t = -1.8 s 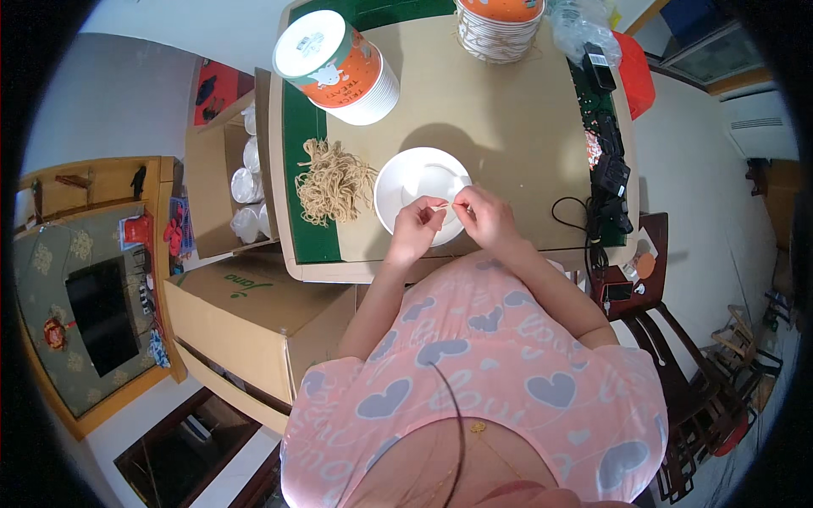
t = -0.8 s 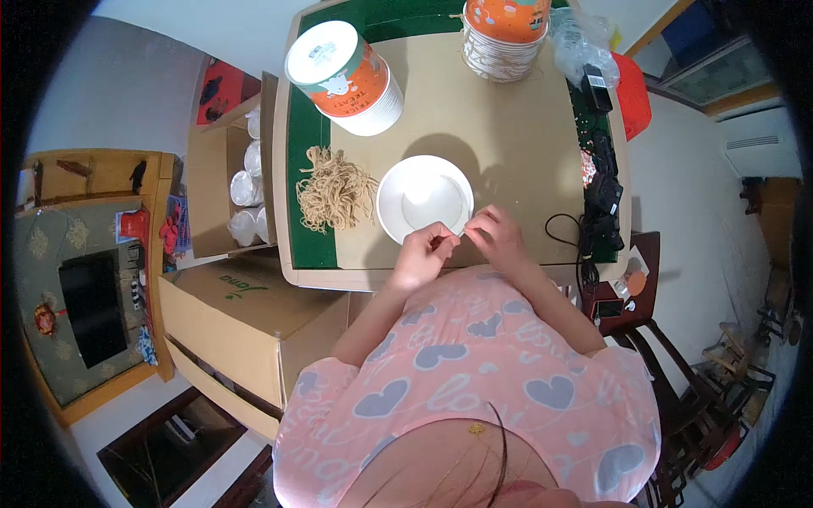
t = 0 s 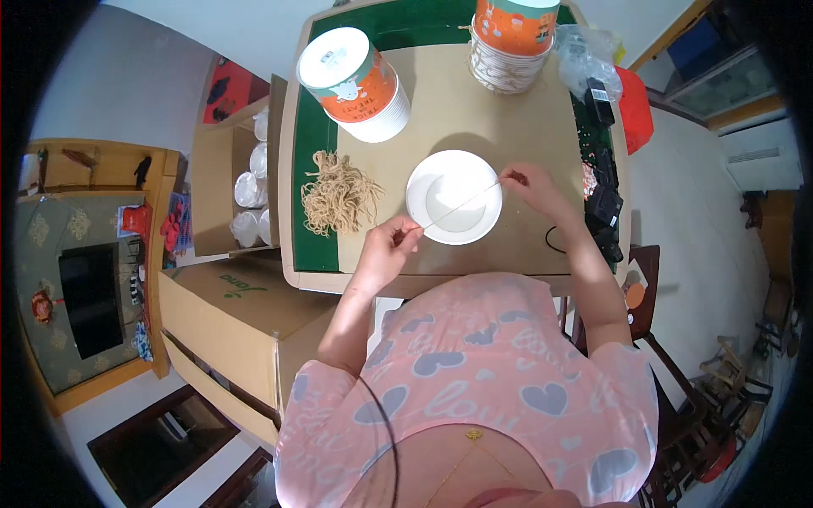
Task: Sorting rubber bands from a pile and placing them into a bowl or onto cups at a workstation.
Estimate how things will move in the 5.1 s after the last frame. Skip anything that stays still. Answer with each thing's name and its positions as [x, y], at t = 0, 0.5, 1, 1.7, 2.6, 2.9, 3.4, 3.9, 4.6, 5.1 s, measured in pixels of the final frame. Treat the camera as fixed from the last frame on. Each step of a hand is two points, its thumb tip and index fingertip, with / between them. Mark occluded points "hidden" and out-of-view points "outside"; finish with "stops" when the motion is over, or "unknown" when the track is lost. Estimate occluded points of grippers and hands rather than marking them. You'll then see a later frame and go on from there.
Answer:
orange and green paper bucket: [453, 197] [487, 198] [491, 196] [493, 204] [412, 173] [406, 172] [402, 171] [411, 178] [423, 194] [419, 201]
piece of tan twine: [460, 206] [451, 180] [478, 224] [492, 195] [429, 194] [427, 193] [418, 204] [433, 207] [429, 201] [437, 222]
left hand: [418, 234]/[418, 234] [405, 217]/[415, 209] [480, 245]/[494, 237] [529, 236]/[526, 224] [422, 203]/[433, 176] [413, 208]/[421, 182] [413, 209]/[423, 184] [428, 218]/[441, 196] [454, 227]/[457, 223] [429, 197]/[428, 190]
right hand: [502, 186]/[503, 181] [496, 155]/[490, 135] [531, 246]/[521, 240] [540, 217]/[541, 208] [445, 188]/[445, 189] [441, 189]/[441, 190] [434, 197]/[437, 199] [448, 206]/[450, 206] [466, 227]/[467, 225] [458, 213]/[460, 210]

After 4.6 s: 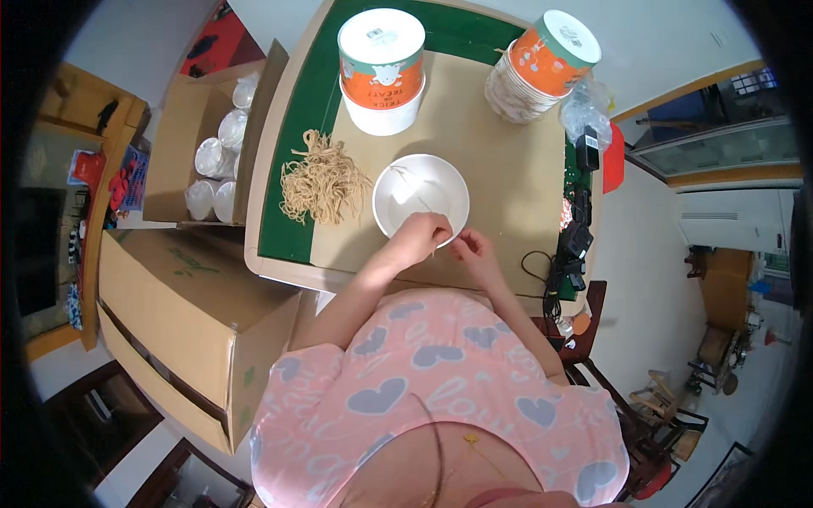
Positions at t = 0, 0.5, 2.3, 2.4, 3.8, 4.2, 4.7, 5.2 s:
orange and green paper bucket: [420, 198] [404, 211] stops
piece of tan twine: [426, 207] [433, 229] [455, 228] [454, 229] [456, 227] [457, 224] [455, 228] [451, 227]
left hand: [447, 237]/[449, 234] [432, 203]/[431, 195] [450, 231]/[447, 227] [450, 228]/[447, 225] [449, 227]/[449, 229] [440, 237]/[444, 232] [450, 225]/[452, 230] [446, 231]/[447, 231]
right hand: [456, 239]/[456, 237] [455, 224]/[456, 222] [463, 226]/[466, 226] [462, 228]/[465, 228] [462, 228]/[461, 229] [461, 223]/[462, 222] [459, 229]/[460, 226] [459, 233]/[456, 224]

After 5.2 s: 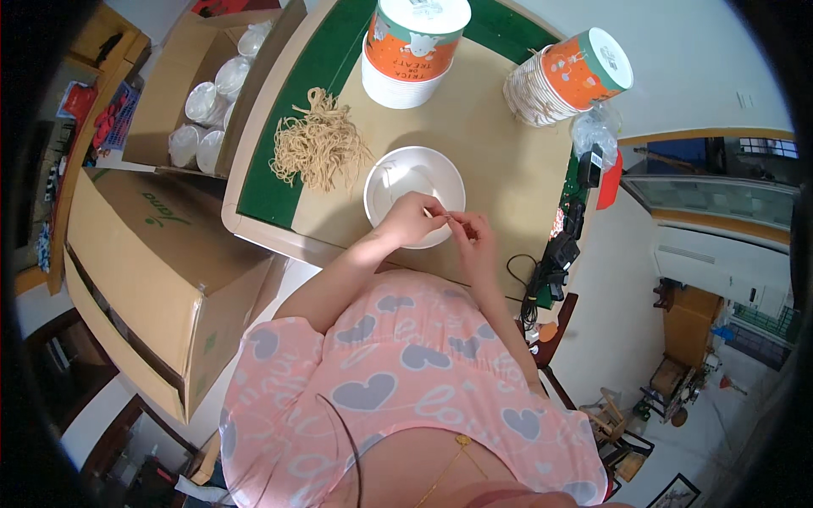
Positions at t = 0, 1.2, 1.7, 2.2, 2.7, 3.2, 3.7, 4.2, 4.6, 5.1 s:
orange and green paper bucket: [414, 193] [414, 193] [414, 193] [414, 193] [414, 193] [414, 193] [413, 198] [410, 212] stops
right hand: [456, 224]/[455, 214] [445, 223]/[449, 218] [445, 222]/[449, 220] [446, 220]/[448, 217] [448, 217]/[451, 214] [442, 223]/[446, 216] stops

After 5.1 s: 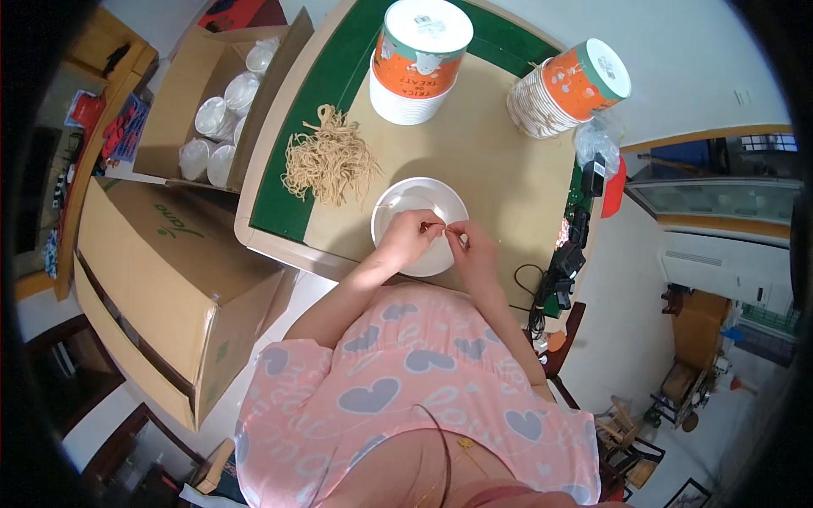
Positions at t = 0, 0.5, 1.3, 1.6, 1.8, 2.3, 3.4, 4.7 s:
orange and green paper bucket: [419, 225] [420, 224] [419, 224] [422, 221] [422, 220] [421, 229] [434, 252] [435, 244]
piece of tan twine: [445, 227] [446, 228] [451, 230] [455, 227] [458, 225] [467, 242] [453, 213] [454, 218]
left hand: [439, 227]/[441, 223] [443, 225]/[444, 220] [452, 222]/[443, 222] [453, 222]/[446, 223] [454, 231]/[446, 223] [465, 248]/[459, 249] [421, 193]/[427, 202] [447, 212]/[447, 191]
right hand: [449, 233]/[453, 232] [451, 233]/[455, 233] [453, 236]/[458, 237] [454, 232]/[457, 227] [465, 230]/[466, 223] [467, 243]/[470, 237] [476, 244]/[482, 236] [474, 247]/[480, 237]

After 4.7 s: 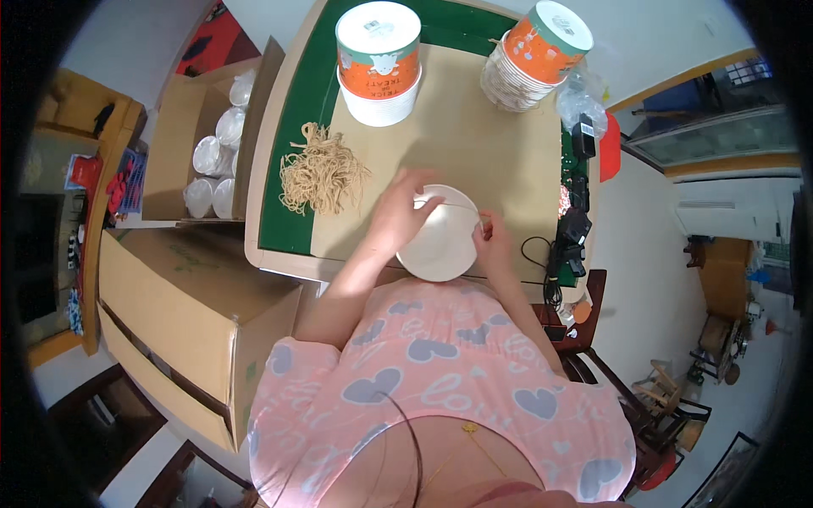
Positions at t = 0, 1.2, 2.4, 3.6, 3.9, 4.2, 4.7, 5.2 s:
orange and green paper bucket: [438, 234] [437, 241] [595, 27] [546, 42] stops
orange and green paper bucket: [379, 52] [379, 52] [379, 52] [379, 52] [379, 59] [383, 59] [381, 43] [422, 87]
left hand: [436, 198]/[433, 179] [396, 215]/[402, 213] [546, 17]/outside [355, 99]/[355, 91] [335, 81]/[331, 74] [336, 68]/[338, 63] [332, 53]/[337, 51] [315, 120]/[314, 110]
right hand: [475, 229]/[479, 219] [475, 189]/[470, 195] [627, 49]/[622, 38] [557, 25]/[554, 12] [423, 80]/[421, 78] [423, 81]/[421, 83] [426, 66]/[421, 73] [501, 105]/[497, 103]

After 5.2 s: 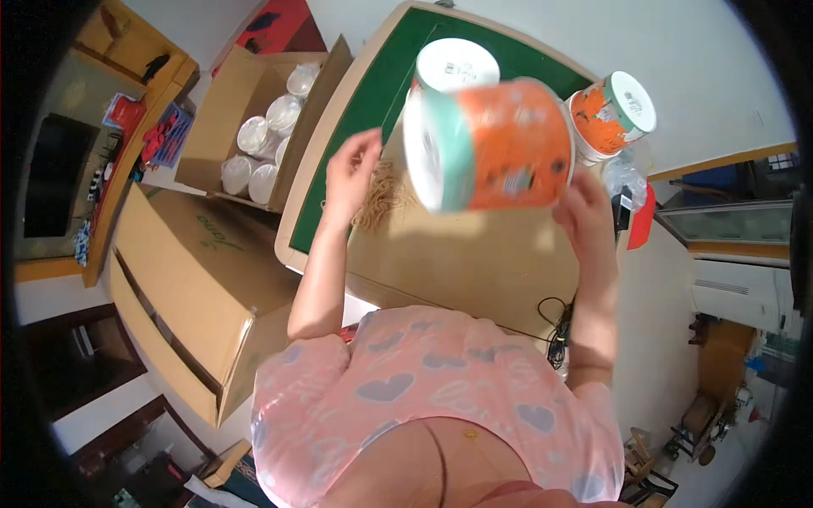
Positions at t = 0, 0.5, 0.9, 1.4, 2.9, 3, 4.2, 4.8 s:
orange and green paper bucket: [489, 145] [509, 228] stops
piece of tan twine: hidden hidden hidden hidden [522, 302] [526, 299] [505, 299] [510, 302]
left hand: [376, 146]/[376, 135] [372, 200]/[369, 197] [358, 173]/[357, 176] [366, 189]/[362, 188] [471, 248]/[474, 257] [473, 245]/[477, 257] [502, 285]/[498, 306] [509, 293]/[500, 308]
right hand: [559, 183]/[555, 179] [499, 273]/[501, 269] [503, 276]/[504, 266] [518, 289]/[518, 281] [523, 279]/[524, 281] [530, 280]/[531, 281] [513, 302]/[515, 299] [516, 305]/[520, 302]

